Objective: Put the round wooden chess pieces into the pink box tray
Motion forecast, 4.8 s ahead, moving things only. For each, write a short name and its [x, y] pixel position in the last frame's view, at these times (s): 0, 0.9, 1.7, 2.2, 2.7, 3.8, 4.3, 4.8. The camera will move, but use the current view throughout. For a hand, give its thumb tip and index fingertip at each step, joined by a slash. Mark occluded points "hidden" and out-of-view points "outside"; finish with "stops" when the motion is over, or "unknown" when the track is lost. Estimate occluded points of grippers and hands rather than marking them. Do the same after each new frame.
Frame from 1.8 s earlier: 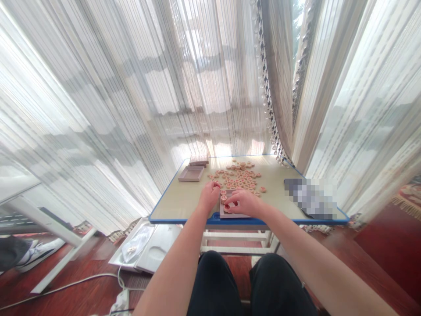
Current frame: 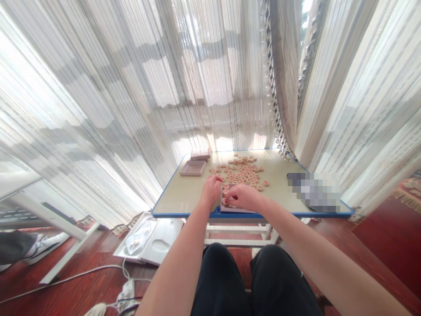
left hand: [217, 182]/[222, 182] [219, 182]/[224, 182] [222, 164]/[227, 163] [229, 166]/[231, 165] stops
right hand: [229, 202]/[225, 204] [251, 185]/[249, 184] [242, 162]/[240, 164] [253, 165]/[251, 166] [251, 167]/[249, 168] [245, 161]/[245, 161] [245, 159]/[245, 163] [249, 161]/[247, 161]

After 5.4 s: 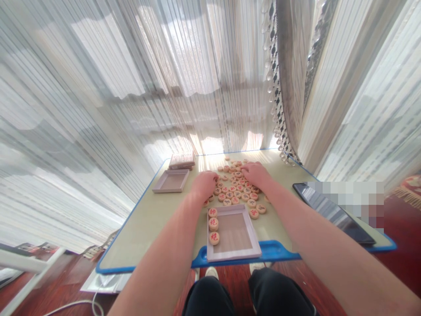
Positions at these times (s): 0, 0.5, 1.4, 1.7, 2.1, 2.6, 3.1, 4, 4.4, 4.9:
left hand: [215, 179]/[219, 179] [216, 178]/[222, 177] [203, 182]/[210, 174] [196, 182]/[203, 172] [197, 182]/[200, 176] [200, 179]/[200, 175] [196, 180]/[200, 179] [195, 181]/[199, 177] [196, 181]/[200, 177] [198, 181]/[202, 176]
right hand: [243, 170]/[239, 169] [243, 172]/[242, 173] [245, 166]/[245, 171] [245, 166]/[245, 170] [236, 170]/[234, 169] [232, 174]/[231, 170] [232, 174]/[233, 169] [227, 178]/[229, 173] [230, 174]/[229, 175] [225, 171]/[224, 168]

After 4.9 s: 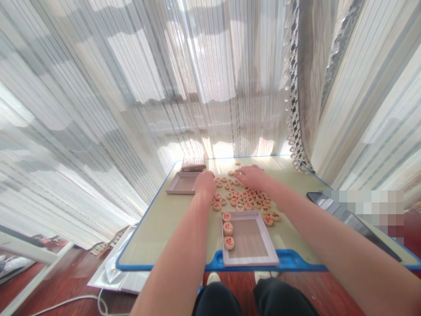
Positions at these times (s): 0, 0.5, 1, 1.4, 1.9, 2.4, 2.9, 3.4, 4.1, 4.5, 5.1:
left hand: [210, 183]/[214, 179] [210, 182]/[213, 177] [210, 183]/[213, 177] [213, 181]/[217, 178] [214, 181]/[218, 177] [215, 181]/[220, 177] [217, 181]/[223, 177] [224, 178]/[232, 176] [226, 178]/[233, 177] [227, 178]/[234, 177] [257, 188]/[257, 187]
right hand: [237, 175]/[235, 171] [233, 175]/[233, 173] [236, 176]/[234, 175] [232, 175]/[229, 174] [235, 175]/[230, 173] [249, 172]/[242, 170] [258, 172]/[255, 170] [255, 174]/[252, 172] [254, 175]/[251, 173] [252, 171]/[250, 170] [251, 171]/[250, 167]

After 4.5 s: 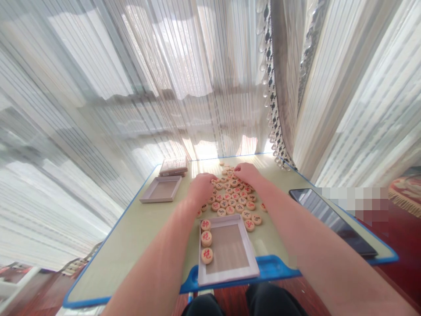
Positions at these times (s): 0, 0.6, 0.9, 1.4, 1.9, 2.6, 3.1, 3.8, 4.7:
left hand: [209, 182]/[217, 180] [240, 191]/[241, 190] [238, 188]/[236, 193] [234, 186]/[236, 184] [209, 181]/[212, 179] [210, 183]/[214, 182] [206, 182]/[211, 179] [201, 185]/[206, 179] [187, 188]/[192, 178]
right hand: [237, 172]/[235, 171] [236, 173]/[235, 168] [239, 172]/[233, 169] [246, 168]/[243, 165] [223, 174]/[223, 175] [223, 174]/[225, 174] [221, 172]/[219, 171] [238, 170]/[235, 165] [225, 175]/[223, 173]

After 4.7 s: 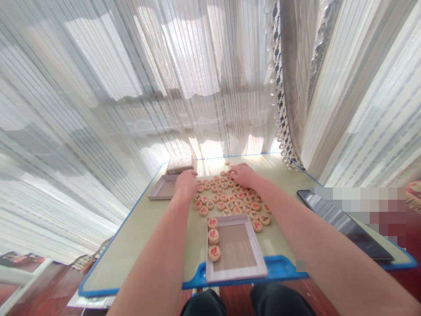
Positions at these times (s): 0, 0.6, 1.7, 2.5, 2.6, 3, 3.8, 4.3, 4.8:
round wooden chess piece with red character: hidden hidden hidden hidden hidden [249, 202] [250, 200] [234, 215] [216, 248]
left hand: [193, 185]/[197, 176] [203, 182]/[212, 173] [206, 180]/[213, 173] [197, 178]/[206, 188] [197, 189]/[204, 200] [192, 193]/[199, 208] [201, 206]/[207, 212] [204, 220]/[211, 218] [203, 218]/[208, 222]
right hand: [230, 174]/[228, 172] [225, 177]/[225, 174] [235, 167]/[231, 167] [241, 207]/[233, 210] [243, 206]/[236, 211] [248, 204]/[245, 207] [248, 207]/[248, 205] [235, 226]/[234, 220] [217, 263]/[216, 258]

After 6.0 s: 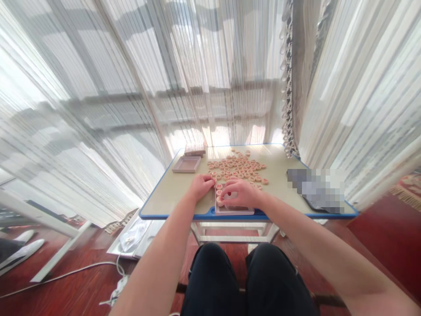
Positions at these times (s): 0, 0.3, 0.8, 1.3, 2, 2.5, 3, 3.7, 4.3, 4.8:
right hand: [222, 203]/[220, 200] [236, 182]/[234, 181] [240, 181]/[239, 183] [254, 174]/[252, 175] [255, 170]/[251, 169] [252, 171]/[252, 172] [239, 178]/[239, 176] [234, 185]/[234, 186] [234, 182]/[228, 182] [226, 197]/[222, 193]

